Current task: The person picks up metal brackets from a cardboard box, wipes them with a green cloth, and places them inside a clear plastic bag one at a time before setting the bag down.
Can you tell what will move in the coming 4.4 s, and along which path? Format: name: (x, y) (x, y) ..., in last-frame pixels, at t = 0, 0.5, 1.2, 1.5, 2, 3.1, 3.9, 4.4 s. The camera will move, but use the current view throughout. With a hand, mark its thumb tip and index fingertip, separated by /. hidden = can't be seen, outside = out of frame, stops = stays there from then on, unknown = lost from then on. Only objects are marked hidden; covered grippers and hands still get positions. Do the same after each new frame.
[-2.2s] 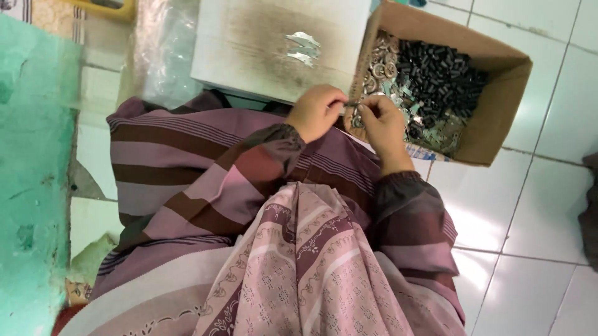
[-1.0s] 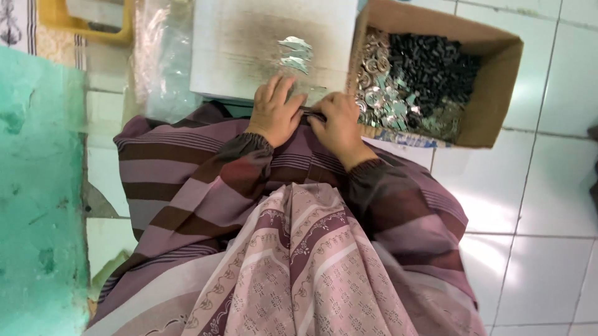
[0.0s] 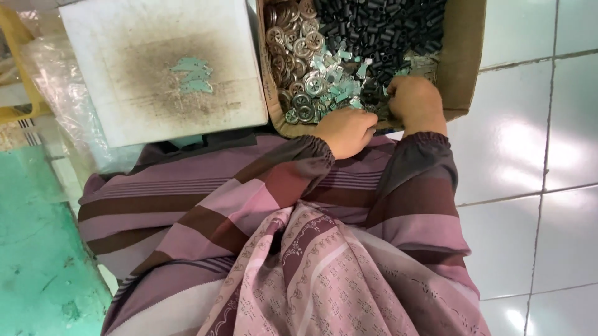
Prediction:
flat curved metal bracket: hidden hidden (334, 108) (237, 139) (171, 98) (186, 108) stops
left hand: (370, 125)/(372, 127) (372, 100)/(377, 96) (321, 103)/(325, 103) (226, 139)/(227, 138) (182, 113)/(172, 99) (299, 164)/(302, 146) (361, 146)/(359, 147) (358, 120)/(356, 123)
right hand: (398, 98)/(393, 92) (394, 100)/(389, 99) (350, 110)/(345, 104) (263, 133)/(252, 131) (195, 96)/(187, 94) (352, 118)/(350, 106) (391, 109)/(388, 101) (391, 111)/(389, 108)

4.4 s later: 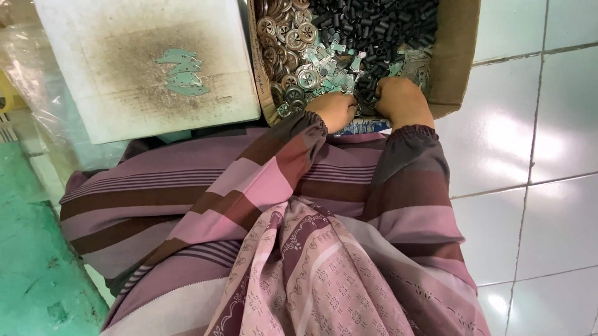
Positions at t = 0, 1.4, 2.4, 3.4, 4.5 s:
left hand: (354, 105)/(352, 110) (166, 115)/(160, 102) (292, 131)/(289, 120) (338, 120)/(338, 115) (176, 129)/(170, 118)
right hand: (385, 98)/(383, 95) (205, 103)/(198, 99) (315, 105)/(311, 96) (369, 107)/(371, 108) (209, 109)/(209, 107)

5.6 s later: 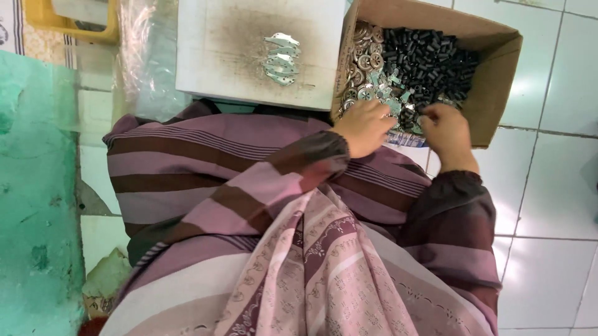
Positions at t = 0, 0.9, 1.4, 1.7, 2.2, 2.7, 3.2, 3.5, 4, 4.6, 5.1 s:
flat curved metal bracket: hidden hidden hidden hidden (418, 117) (326, 84) (295, 57) (296, 56) stops
left hand: (385, 134)/(392, 122) (408, 144)/(399, 143) (412, 135)/(403, 137) (410, 122)/(405, 125) (414, 117)/(416, 114) (307, 85)/(313, 81) (278, 70)/(285, 52) (284, 77)/(291, 55) (385, 131)/(393, 118) (415, 154)/(405, 154) (411, 136)/(394, 147)
right hand: (424, 121)/(425, 113) (423, 135)/(431, 129) (433, 131)/(435, 127) (429, 127)/(426, 126) (428, 121)/(427, 115) (343, 90)/(341, 86) (309, 62)/(311, 61) (308, 66)/(311, 60) (418, 110)/(421, 104) (437, 125)/(438, 131) (437, 130)/(438, 137)

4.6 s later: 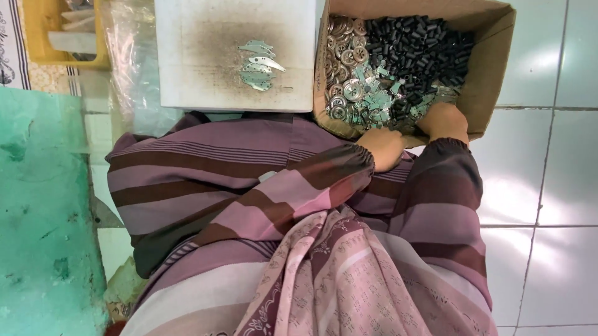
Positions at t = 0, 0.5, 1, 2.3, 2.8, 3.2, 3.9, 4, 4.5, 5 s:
flat curved metal bracket: hidden hidden hidden (352, 95) (279, 70) (273, 65) (283, 69) stops
left hand: (402, 151)/(393, 151) (400, 132)/(384, 144) (402, 133)/(392, 137) (337, 99)/(342, 92) (229, 87)/(233, 82) (268, 90)/(264, 65) (334, 175)/(341, 153) (351, 170)/(357, 151) (412, 150)/(414, 127) (396, 153)/(405, 132)
right hand: (429, 117)/(432, 123) (430, 122)/(433, 129) (422, 120)/(425, 121) (367, 100)/(365, 95) (290, 73)/(287, 72) (282, 69)/(283, 65) (426, 113)/(431, 109) (435, 122)/(438, 118) (429, 125)/(434, 123) (435, 126)/(438, 129)

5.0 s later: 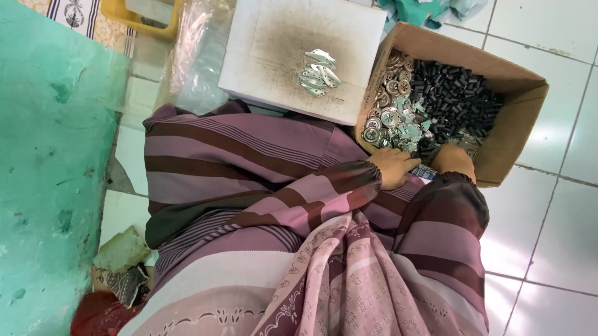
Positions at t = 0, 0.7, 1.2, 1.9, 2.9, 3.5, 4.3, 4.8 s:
flat curved metal bracket: hidden hidden hidden (391, 112) (335, 83) hidden hidden hidden
left hand: (408, 177)/(419, 159) (414, 175)/(430, 158) (414, 180)/(428, 161) (381, 139)/(394, 103) (325, 102)/(331, 79) (327, 127)/(333, 99) stops
right hand: (444, 161)/(444, 165) (455, 156)/(456, 154) (462, 152)/(461, 146) (392, 120)/(391, 107) (336, 88)/(339, 78) (332, 113)/(333, 103) (333, 118)/(335, 107) (333, 118)/(334, 107)

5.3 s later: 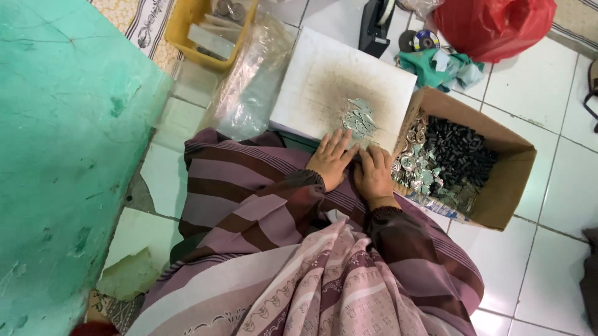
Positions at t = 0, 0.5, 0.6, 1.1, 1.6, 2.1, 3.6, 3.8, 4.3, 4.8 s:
clear plastic bag: hidden hidden hidden hidden hidden hidden (264, 68) (262, 69) (263, 77) (263, 83)
left hand: (346, 164)/(357, 140) (345, 176)/(360, 147) (342, 176)/(359, 147) (339, 177)/(356, 151) (335, 179)/(354, 153) (337, 181)/(353, 153) (251, 98)/(250, 92) (252, 97)/(252, 96) (255, 101)/(252, 97) (258, 108)/(259, 105)
right hand: (357, 164)/(361, 150) (359, 167)/(363, 152) (360, 166)/(363, 152) (359, 172)/(360, 155) (360, 172)/(361, 154) (361, 168)/(362, 152) (266, 93)/(263, 80) (262, 92)/(259, 79) (270, 86)/(265, 82) (271, 70)/(270, 67)

